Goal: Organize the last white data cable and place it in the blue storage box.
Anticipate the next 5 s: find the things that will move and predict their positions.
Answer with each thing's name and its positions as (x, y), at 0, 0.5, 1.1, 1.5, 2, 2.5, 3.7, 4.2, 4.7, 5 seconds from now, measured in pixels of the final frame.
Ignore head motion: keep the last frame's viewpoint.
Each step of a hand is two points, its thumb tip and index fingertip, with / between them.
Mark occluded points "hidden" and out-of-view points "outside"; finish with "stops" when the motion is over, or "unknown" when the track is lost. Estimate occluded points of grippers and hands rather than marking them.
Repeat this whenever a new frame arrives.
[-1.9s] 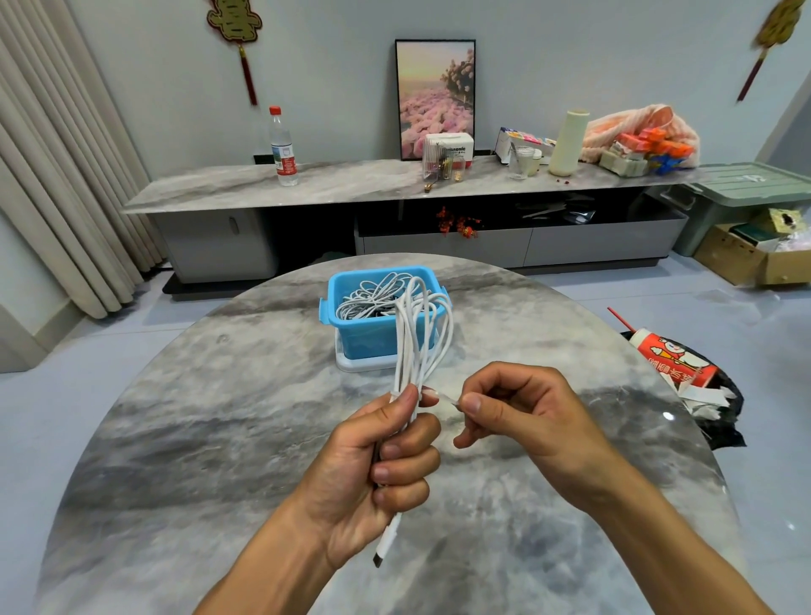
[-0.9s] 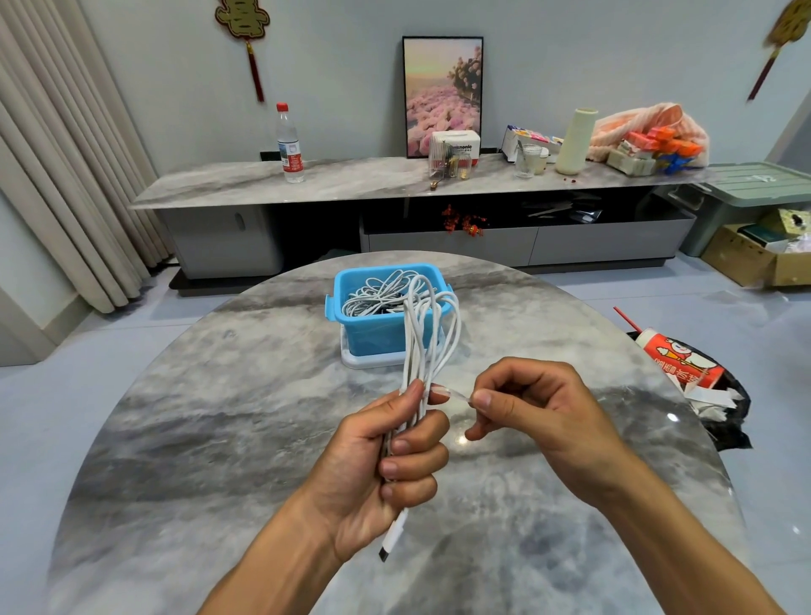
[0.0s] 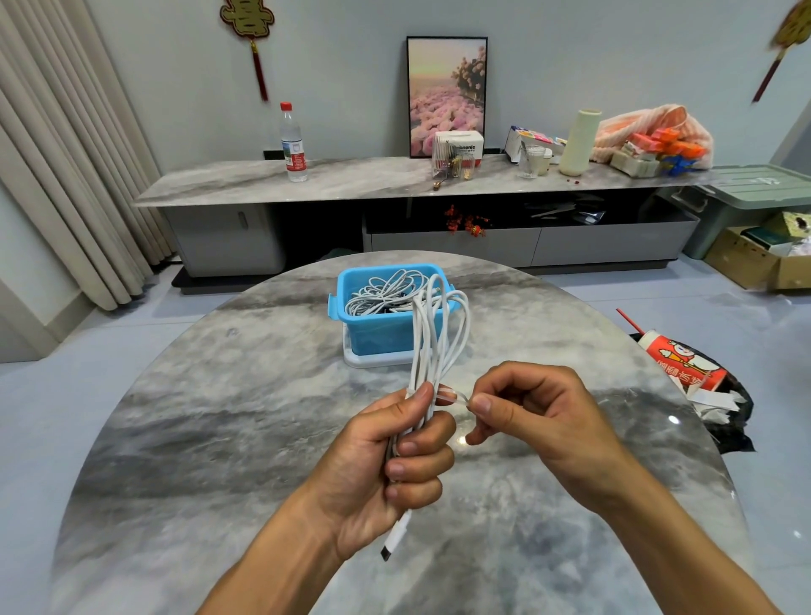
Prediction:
coiled white data cable: (426, 378) (427, 379) (426, 377) (428, 380) (427, 378) (428, 380) (443, 392) stops
left hand: (441, 393)/(455, 402) (439, 393)/(459, 403) (437, 393)/(457, 403) (441, 394)/(458, 406) (435, 387)/(457, 404) (442, 392)/(454, 406) (431, 379)/(470, 415) (434, 383)/(471, 409) (435, 382)/(469, 408) (440, 386)/(468, 406)

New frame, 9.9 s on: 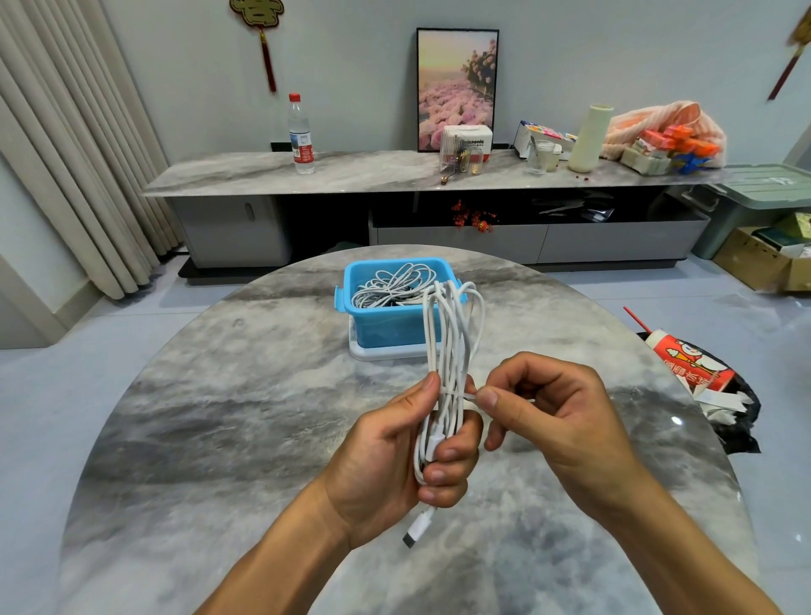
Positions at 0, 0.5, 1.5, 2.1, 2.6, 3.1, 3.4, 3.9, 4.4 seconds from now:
coiled white data cable: (450, 385) (449, 385) (458, 375) (468, 389) (444, 384) (417, 383) (428, 391) (442, 394) (432, 380)
left hand: (444, 375)/(478, 399) (435, 369)/(484, 400) (450, 389)/(457, 409) (462, 409)/(460, 425) (433, 401)/(443, 405) (436, 383)/(443, 393) (444, 400)/(447, 408) (455, 410)/(466, 421) (440, 389)/(452, 404)
right hand: (479, 396)/(485, 406) (476, 397)/(480, 406) (453, 406)/(445, 396) (521, 359)/(516, 363) (482, 374)/(493, 383) (483, 387)/(488, 396) (455, 422)/(491, 450) (479, 429)/(525, 445) (464, 422)/(500, 446)

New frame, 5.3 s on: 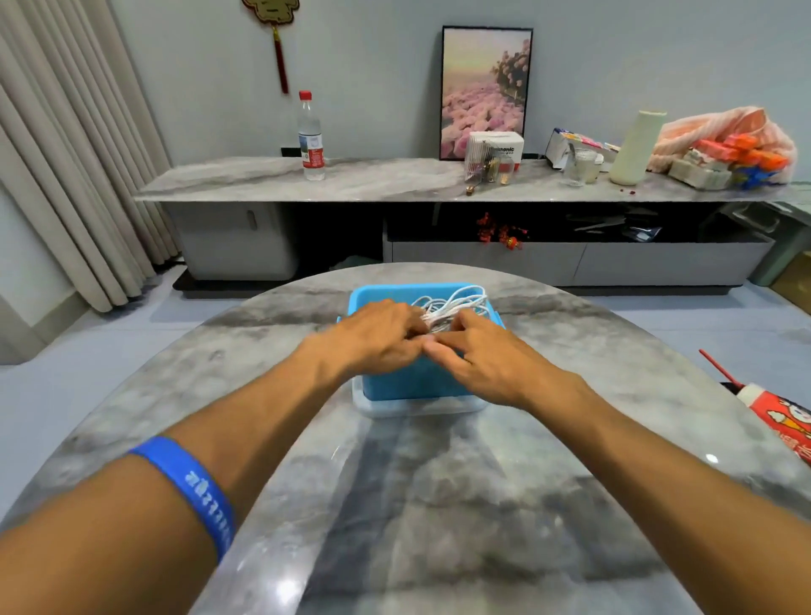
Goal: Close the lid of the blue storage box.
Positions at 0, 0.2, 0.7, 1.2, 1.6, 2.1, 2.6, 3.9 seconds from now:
coiled white data cable: (446, 311) (445, 317) (423, 324) (353, 405) (477, 455) (372, 501) hidden hidden
blue storage box: (418, 349) (418, 344) (388, 350) (317, 444) (445, 492) (448, 529) (444, 534) (439, 521)
white lid with blue handle: (418, 406) (418, 406) (418, 406) (486, 398) (552, 386) (486, 450) (459, 454) (440, 463)
left hand: (431, 343)/(424, 343) (417, 379)/(428, 333) (365, 391)/(385, 356) (304, 500)/(324, 457) (423, 566)/(450, 506) (362, 454)/(347, 442) (358, 462)/(346, 462) (348, 465)/(328, 449)
right hand: (430, 348)/(432, 359) (453, 368)/(446, 351) (481, 381)/(493, 352) (481, 439)/(483, 426) (582, 437)/(594, 430) (506, 507)/(513, 507) (483, 518)/(467, 500) (518, 460)/(521, 466)

